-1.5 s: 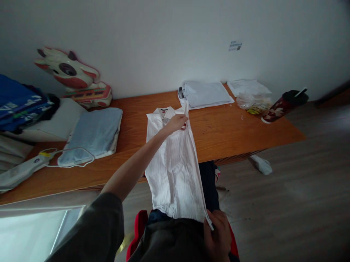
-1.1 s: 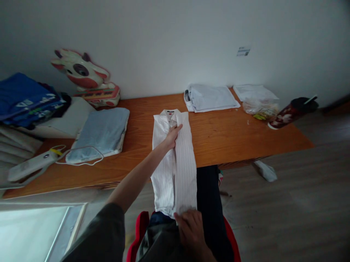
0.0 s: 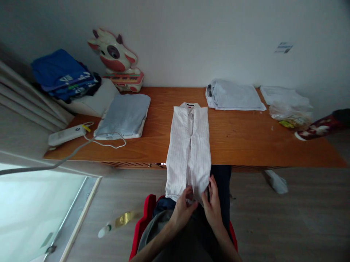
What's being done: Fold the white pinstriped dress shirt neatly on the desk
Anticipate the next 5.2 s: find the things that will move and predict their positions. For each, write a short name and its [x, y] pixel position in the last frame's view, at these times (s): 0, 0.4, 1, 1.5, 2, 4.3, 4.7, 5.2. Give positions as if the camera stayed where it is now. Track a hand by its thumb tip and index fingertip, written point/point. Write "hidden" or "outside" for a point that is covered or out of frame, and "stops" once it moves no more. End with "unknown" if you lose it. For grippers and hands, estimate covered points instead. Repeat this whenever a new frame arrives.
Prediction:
left hand: [197, 201]/[192, 188] [201, 199]/[199, 189] [197, 197]/[186, 182] [200, 202]/[198, 193] [196, 199]/[201, 195] [176, 196]/[175, 201] [178, 193]/[176, 190] [180, 194]/[183, 197]
right hand: [204, 192]/[211, 179] [206, 191]/[212, 177] [200, 187]/[212, 172] [203, 187]/[206, 178] [199, 192]/[199, 188] [213, 206]/[211, 207] [219, 168]/[216, 168] [188, 122]/[194, 114]

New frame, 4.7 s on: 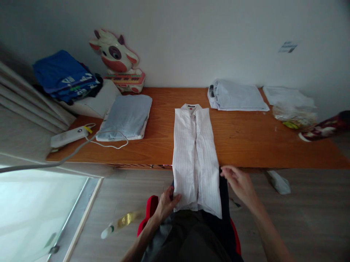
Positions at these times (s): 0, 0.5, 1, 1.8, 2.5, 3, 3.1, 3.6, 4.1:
left hand: [182, 195]/[179, 192] [183, 197]/[186, 198] [182, 192]/[184, 195] unknown
right hand: [223, 171]/[220, 170] [191, 123]/[197, 114] [190, 124]/[196, 114] [200, 125]/[200, 117] [217, 199]/[217, 200] [200, 201]/[198, 198] [202, 199]/[201, 198] [199, 203]/[203, 199] [195, 204]/[200, 197]

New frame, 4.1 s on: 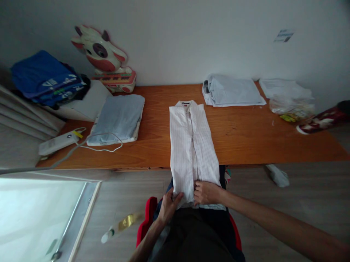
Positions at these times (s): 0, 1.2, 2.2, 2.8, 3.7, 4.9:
white pinstriped dress shirt: [193, 154] [194, 154] [194, 153] [194, 155] [193, 155] [195, 146]
left hand: [182, 193]/[181, 194] [206, 199]/[203, 191] [180, 193]/[176, 192] [176, 197]/[172, 197] [178, 197]/[186, 194] [169, 136]/[176, 137]
right hand: [194, 204]/[198, 197] [219, 200]/[218, 199] [217, 197]/[219, 203] [223, 202]/[227, 192] [221, 196]/[210, 197] [224, 133]/[215, 130]

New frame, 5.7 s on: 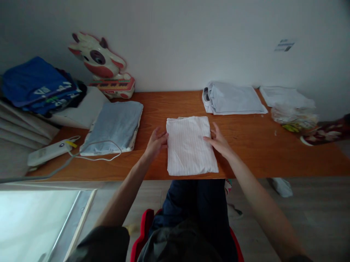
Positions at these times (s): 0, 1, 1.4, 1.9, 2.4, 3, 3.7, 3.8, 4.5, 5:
left hand: [169, 134]/[162, 127] [172, 176]/[170, 156] [166, 174]/[164, 168] [171, 178]/[170, 176] [171, 176]/[168, 178] [170, 174]/[167, 180] [169, 174]/[165, 182] [170, 170]/[165, 178] [172, 162]/[166, 169] [172, 143]/[168, 149]
right hand: [203, 137]/[212, 121] [215, 170]/[215, 152] [222, 169]/[221, 162] [216, 176]/[215, 169] [216, 172]/[218, 175] [214, 171]/[218, 175] [216, 174]/[219, 177] [215, 171]/[220, 179] [211, 163]/[219, 170] [207, 143]/[214, 151]

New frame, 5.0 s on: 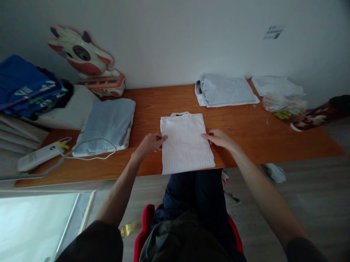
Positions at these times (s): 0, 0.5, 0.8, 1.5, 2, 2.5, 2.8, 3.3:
left hand: [167, 137]/[163, 143] [164, 123]/[162, 129] [164, 120]/[162, 127] [164, 121]/[162, 125] [162, 120]/[162, 123] [177, 128]/[175, 117] [182, 132]/[179, 121] [182, 133]/[179, 121]
right hand: [201, 135]/[209, 142] [200, 120]/[204, 126] [200, 117]/[203, 123] [200, 115]/[202, 120] [202, 115]/[203, 119] [193, 124]/[194, 113] [185, 131]/[184, 121] [184, 132]/[184, 120]

